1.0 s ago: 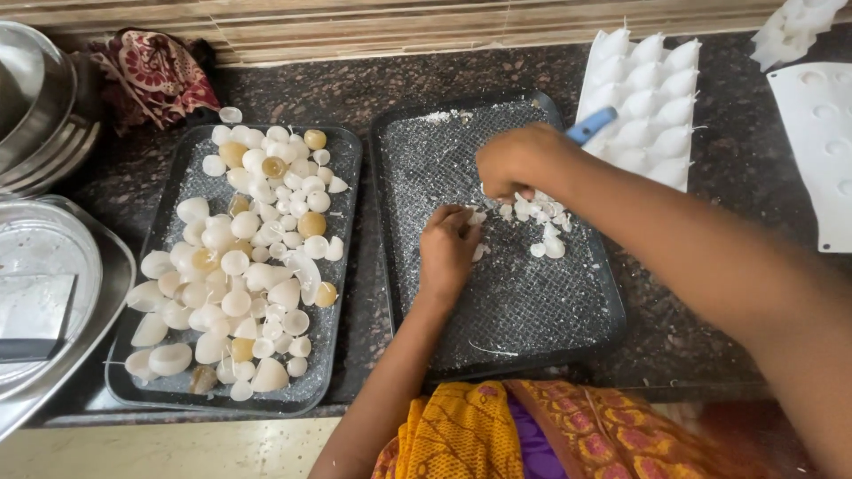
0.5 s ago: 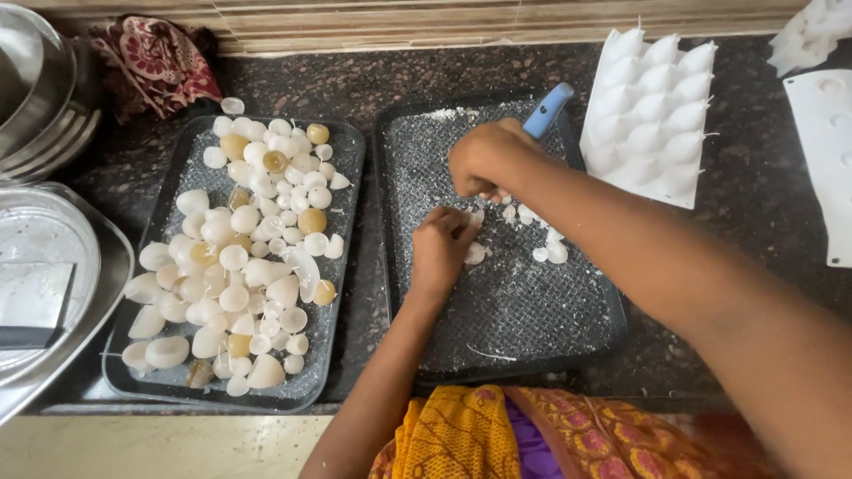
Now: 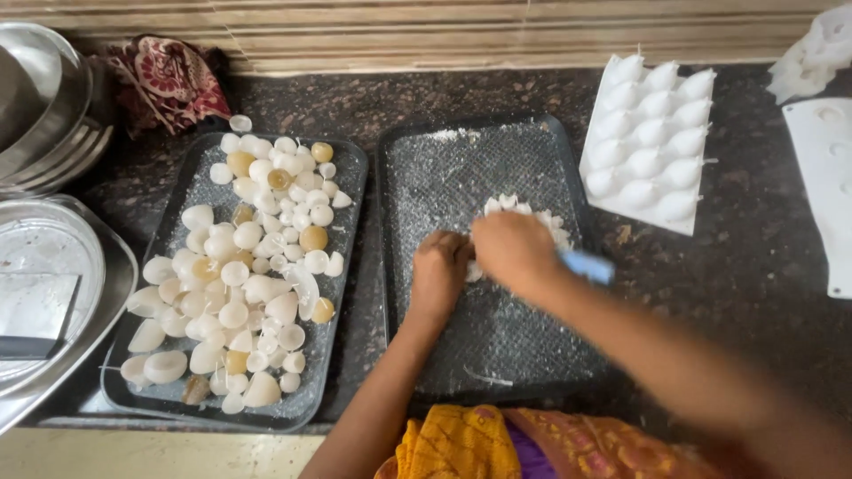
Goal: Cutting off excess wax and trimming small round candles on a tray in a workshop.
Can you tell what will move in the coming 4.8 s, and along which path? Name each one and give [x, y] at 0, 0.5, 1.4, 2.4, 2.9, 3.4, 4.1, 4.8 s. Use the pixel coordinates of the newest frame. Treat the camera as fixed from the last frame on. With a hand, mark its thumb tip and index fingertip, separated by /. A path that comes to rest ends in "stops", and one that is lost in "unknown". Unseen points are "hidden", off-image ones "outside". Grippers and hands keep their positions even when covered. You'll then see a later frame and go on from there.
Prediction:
blue-handled knife: [543, 255] [527, 265] [497, 196] [539, 225] [556, 291] [548, 284] [531, 243] [562, 278]
small round white candle: [473, 271] [473, 271] [473, 271] [473, 271] [473, 271] [473, 271] [473, 271] [491, 280]
left hand: [467, 246]/[465, 240] [469, 246]/[466, 236] [477, 251]/[474, 242] [475, 255]/[472, 246] [478, 251]/[475, 242] [482, 252]/[478, 243] [477, 245]/[471, 240] [488, 290]/[489, 271]
right hand: [492, 243]/[496, 246] [498, 251]/[494, 246] [484, 240]/[480, 223] [488, 233]/[492, 234] [516, 262]/[514, 261] [517, 263]/[521, 262] [495, 241]/[509, 247] [530, 265]/[541, 273]

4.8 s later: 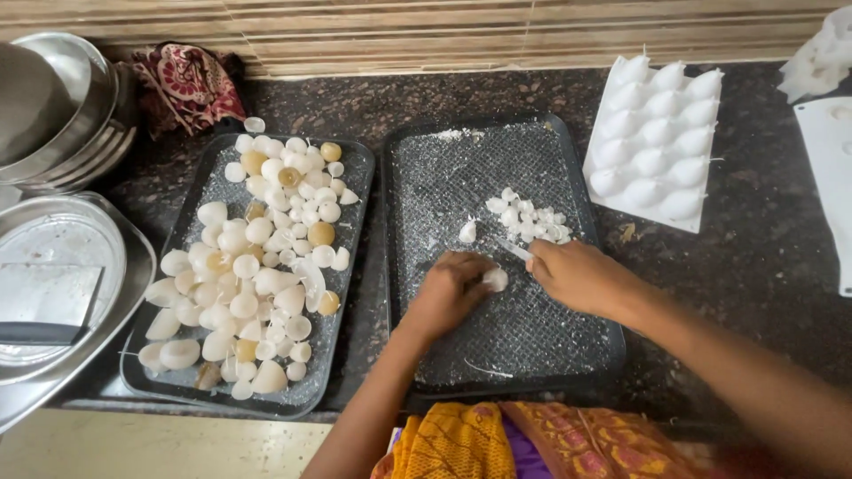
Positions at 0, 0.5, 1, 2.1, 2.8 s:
blue-handled knife: [566, 277] [577, 290] [578, 278] [554, 260] [552, 310]
small round white candle: [494, 279] [496, 251] [498, 252] hidden [489, 249]
left hand: [490, 288]/[492, 269] [502, 260]/[488, 245] [501, 258]/[492, 248] [491, 263]/[491, 255] [490, 258]/[486, 241]
right hand: [533, 263]/[545, 273] [529, 268]/[543, 276] [544, 266]/[538, 258] [536, 258]/[544, 268] [515, 269]/[512, 279]

